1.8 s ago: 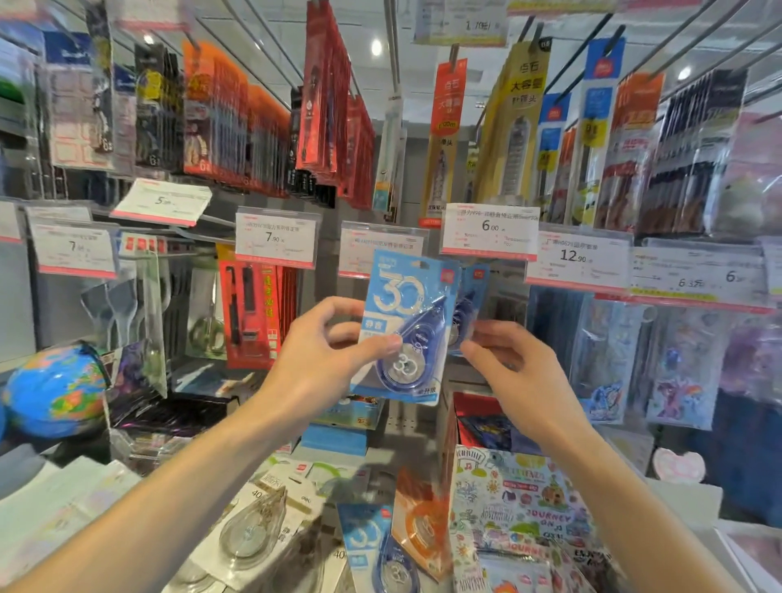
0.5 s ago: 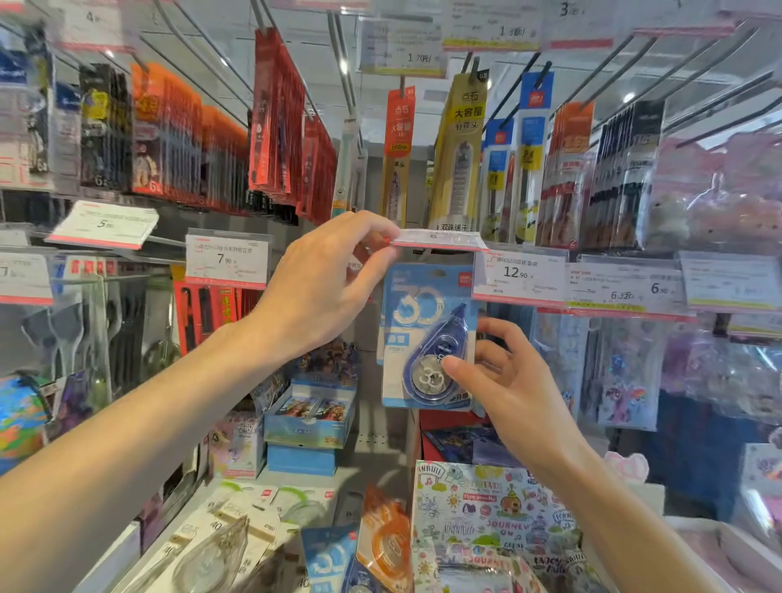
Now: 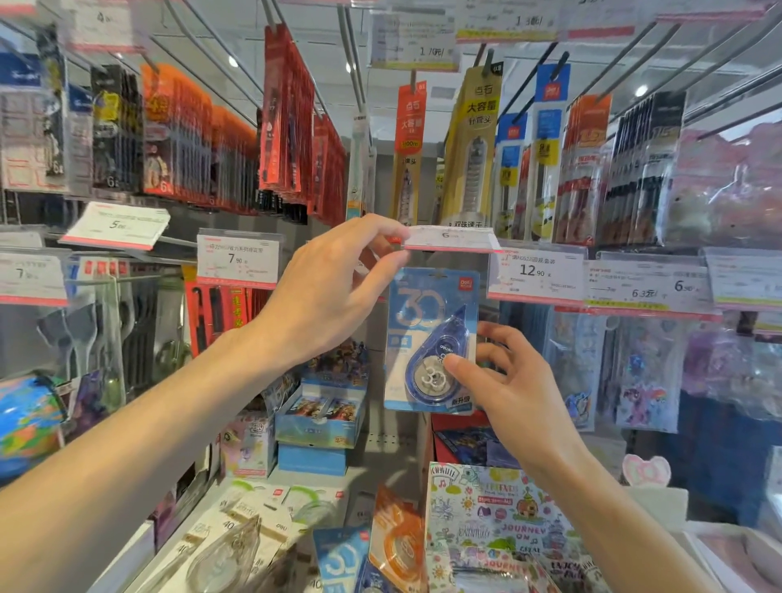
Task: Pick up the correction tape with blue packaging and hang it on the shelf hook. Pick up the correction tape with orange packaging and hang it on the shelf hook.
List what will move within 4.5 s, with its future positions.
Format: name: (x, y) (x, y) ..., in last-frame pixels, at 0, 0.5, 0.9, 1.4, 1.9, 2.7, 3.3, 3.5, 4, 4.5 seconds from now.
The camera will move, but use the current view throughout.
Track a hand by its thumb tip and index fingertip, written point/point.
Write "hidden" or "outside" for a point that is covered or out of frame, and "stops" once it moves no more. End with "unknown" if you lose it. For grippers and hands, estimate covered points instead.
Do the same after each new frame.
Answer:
blue correction tape pack: (431, 340) (427, 332) (421, 325) stops
blue correction tape pack: (349, 565) (349, 565) (349, 565) (349, 565) (349, 565) (349, 565) (349, 565) (349, 565) (349, 565) (346, 591)
orange correction tape pack: (398, 540) (398, 540) (398, 540) (398, 540) (398, 540) (398, 540) (395, 532) (389, 523) (340, 475) (313, 470)
left hand: (401, 252)/(407, 235) (395, 344)/(394, 308) (395, 340)/(392, 304) (370, 353)/(367, 337) (290, 446)/(289, 434) (279, 493)/(280, 484) (366, 511)/(363, 506) (361, 511)/(362, 500) (304, 457)/(314, 440) (292, 470)/(295, 432)
right hand: (452, 356)/(466, 328) (442, 346)/(464, 307) (434, 337)/(456, 311) (464, 357)/(463, 356) (434, 445)/(426, 444) (353, 512)/(352, 510) (364, 550)/(383, 514) (372, 541)/(375, 512) (333, 483)/(346, 461) (350, 511)/(353, 497)

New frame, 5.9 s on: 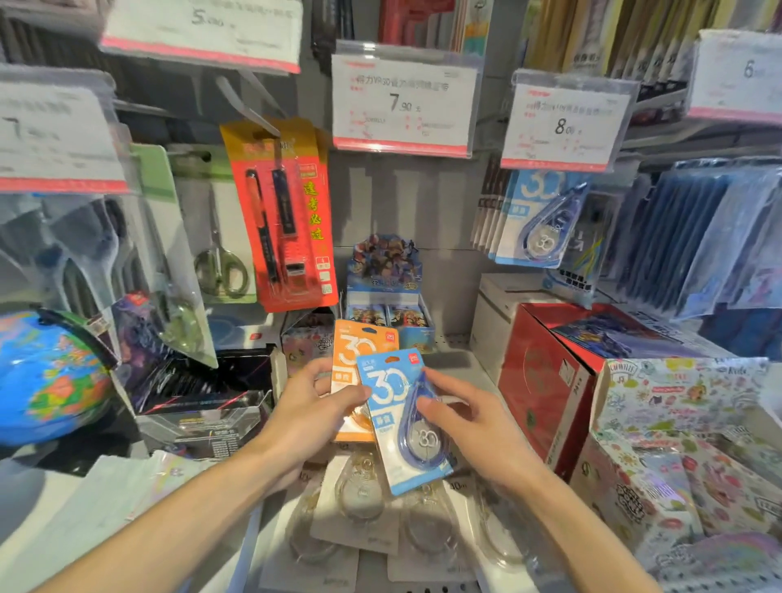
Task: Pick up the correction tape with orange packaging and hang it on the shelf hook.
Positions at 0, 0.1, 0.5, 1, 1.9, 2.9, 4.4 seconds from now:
blue correction tape pack: (406, 419) (403, 416) (440, 379) (625, 321) (766, 264) (651, 221) (676, 199)
orange correction tape pack: (357, 373) (353, 365) (375, 344) (495, 300) (603, 167) (564, 188) (684, 234)
6.00 price tag: (739, 76) (739, 76) (739, 76) (739, 76) (707, 75) (675, 94) (698, 87)
left hand: (366, 394)/(354, 369) (361, 387)/(349, 363) (374, 367)/(361, 337) (522, 334)/(501, 302) (665, 198)/(640, 119) (597, 219)/(575, 159) (705, 93)/(720, 44)
right hand: (422, 399)/(419, 366) (415, 415)/(419, 367) (457, 392)/(463, 350) (658, 332)/(643, 288) (769, 279)/(770, 214) (660, 214)/(669, 169) (725, 264)/(764, 205)

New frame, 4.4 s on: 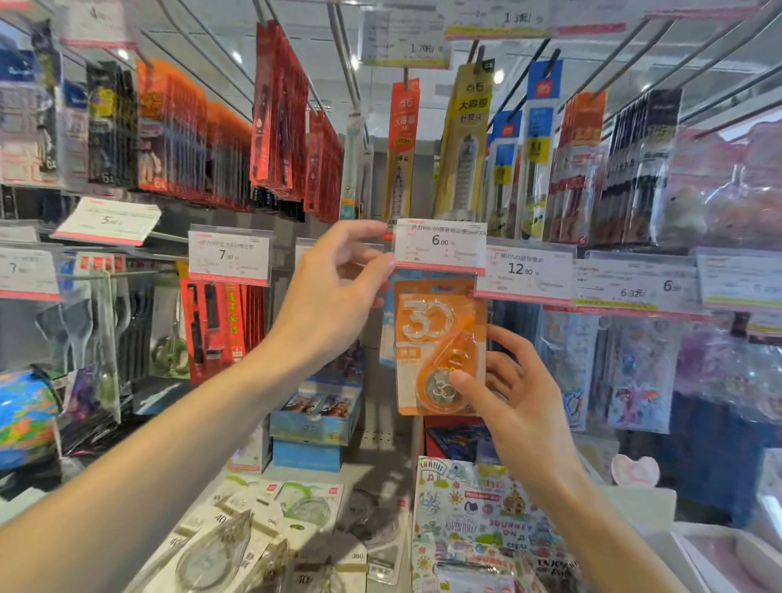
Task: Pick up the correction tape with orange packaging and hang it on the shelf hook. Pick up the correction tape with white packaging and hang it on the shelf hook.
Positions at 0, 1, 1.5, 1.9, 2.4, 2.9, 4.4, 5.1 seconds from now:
orange correction tape pack: (440, 347) (424, 336) (418, 326) stops
white correction tape pack: (214, 550) (214, 550) hidden hidden hidden hidden (212, 557) (207, 516)
left hand: (390, 255)/(392, 228) (374, 340)/(379, 331) (392, 332)/(382, 295) (400, 314)/(385, 293) (398, 320)/(383, 292) (361, 337)/(362, 324) (226, 543)/(232, 482) (222, 524)/(231, 467)
right hand: (453, 373)/(479, 329) (439, 351)/(463, 308) (426, 338)/(450, 302) (427, 317)/(448, 299) (433, 323)/(448, 301) (470, 349)/(470, 344) (268, 546)/(284, 544) (259, 551)/(293, 525)

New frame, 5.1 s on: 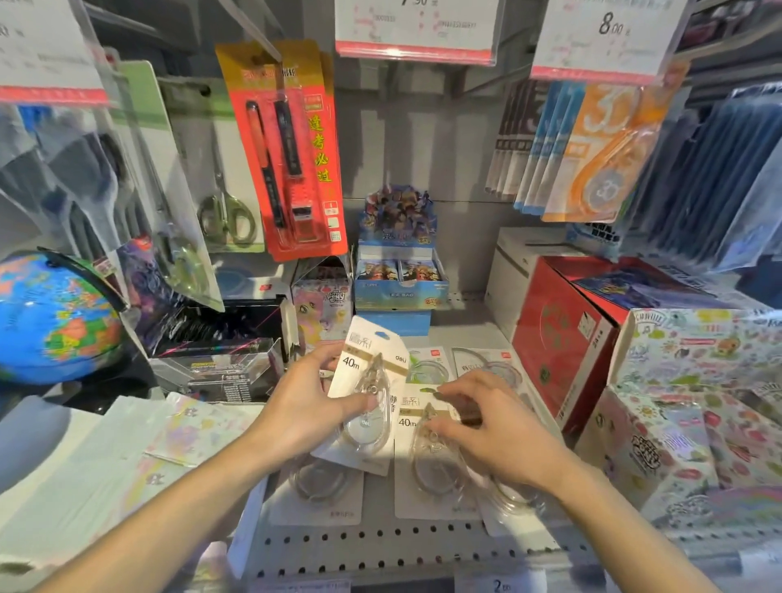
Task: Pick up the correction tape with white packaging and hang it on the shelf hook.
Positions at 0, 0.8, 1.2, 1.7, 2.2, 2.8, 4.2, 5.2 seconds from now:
white correction tape pack: (364, 397) (397, 373) (399, 374) (354, 357) (339, 291) (527, 227) (503, 114) (549, 216)
white correction tape pack: (511, 492) (516, 456) (498, 394) (410, 370) (406, 324) (733, 231) (597, 170) hidden
8.00 price tag: (607, 34) (607, 34) (607, 34) (607, 34) (607, 34) (607, 34) outside (610, 24)
left hand: (376, 402)/(358, 345) (402, 378)/(388, 347) (402, 373)/(388, 345) (377, 363)/(359, 330) (366, 314)/(340, 269) (537, 232)/(498, 168) (504, 144)/(491, 18) (522, 203)/(531, 143)
right hand: (427, 420)/(436, 390) (488, 440)/(523, 385) (500, 372)/(520, 337) (415, 347)/(428, 307) (424, 345)/(433, 295) (677, 253)/(702, 198) (575, 163)/(612, 80) (574, 225)/(558, 213)

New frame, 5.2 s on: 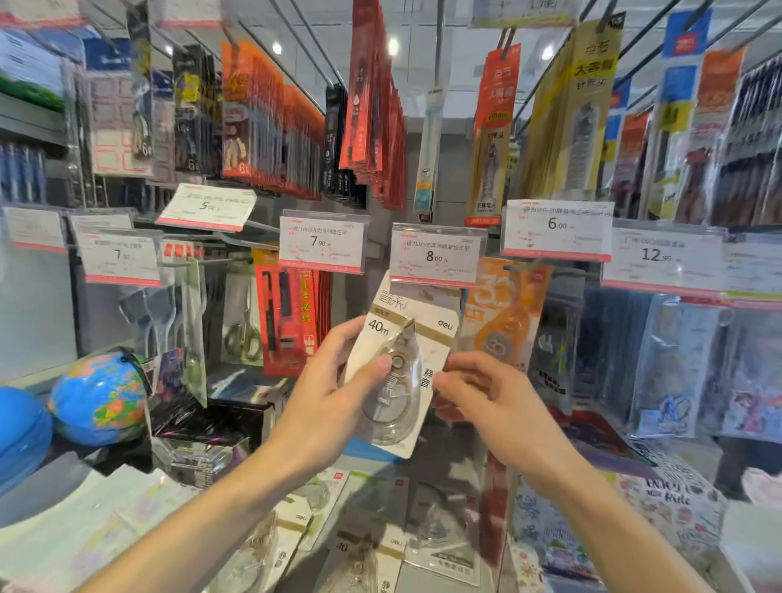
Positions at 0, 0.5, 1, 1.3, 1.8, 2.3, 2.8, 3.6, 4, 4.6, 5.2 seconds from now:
white correction tape pack: (398, 367) (449, 369) (478, 357) (447, 331) (438, 330) (430, 336) (421, 327) (420, 328) (422, 314) stops
white correction tape pack: (354, 565) (354, 565) (354, 565) (354, 565) (354, 565) (354, 565) (354, 565) (354, 565) (354, 565) (354, 565) outside
8.00 price tag: (435, 257) (435, 257) (439, 251) (443, 233) (443, 236) (437, 258) stops
left hand: (382, 356)/(381, 320) (390, 332)/(386, 307) (397, 274)/(399, 243) (390, 239)/(400, 229) (389, 246)/(400, 231) (391, 340)/(388, 304) (416, 315)/(390, 270) (403, 314)/(391, 289) (350, 377)/(350, 367) (292, 503)/(293, 485) (353, 560)/(355, 514)
right hand: (436, 376)/(432, 365) (475, 365)/(479, 341) (504, 355)/(505, 328) (475, 337)/(475, 317) (461, 329)/(475, 300) (462, 329)/(468, 292) (442, 334)/(451, 291) (441, 338)/(447, 315) (455, 386)/(448, 381) (391, 500)/(385, 503) (375, 575)/(392, 557)

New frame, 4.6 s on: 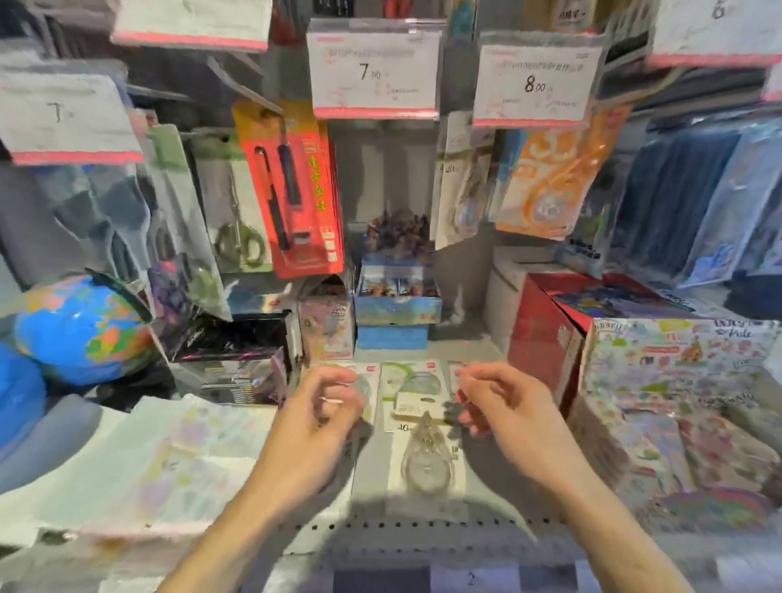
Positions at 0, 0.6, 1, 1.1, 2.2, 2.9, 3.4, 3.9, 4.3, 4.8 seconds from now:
white correction tape pack: (426, 459) (426, 464) (417, 410) (399, 394) (254, 385) (354, 319) (519, 241) (539, 212) (527, 163) (500, 152)
white correction tape pack: (330, 489) (330, 489) (330, 489) (330, 489) (301, 458) (450, 336) (717, 229) (750, 181) (677, 181) (618, 172)
8.00 price tag: (535, 83) (535, 83) (535, 83) (535, 83) (535, 83) (535, 83) (535, 83) (537, 77) (538, 53) (542, 50)
left hand: (359, 399)/(358, 383) (421, 436)/(407, 398) (405, 411)/(392, 369) (388, 395)/(380, 358) (263, 386)/(264, 354) (350, 336)/(336, 299) (483, 256)/(446, 214) (485, 233)/(471, 186) (472, 190)/(454, 135) (449, 180)/(431, 123)
right hand: (464, 379)/(459, 382) (444, 444)/(454, 427) (438, 409)/(449, 380) (421, 394)/(432, 363) (302, 463)/(351, 418) (455, 360)/(476, 319) (620, 268)/(651, 216) (625, 229)/(661, 169) (590, 224)/(609, 179) (536, 196)/(570, 162)

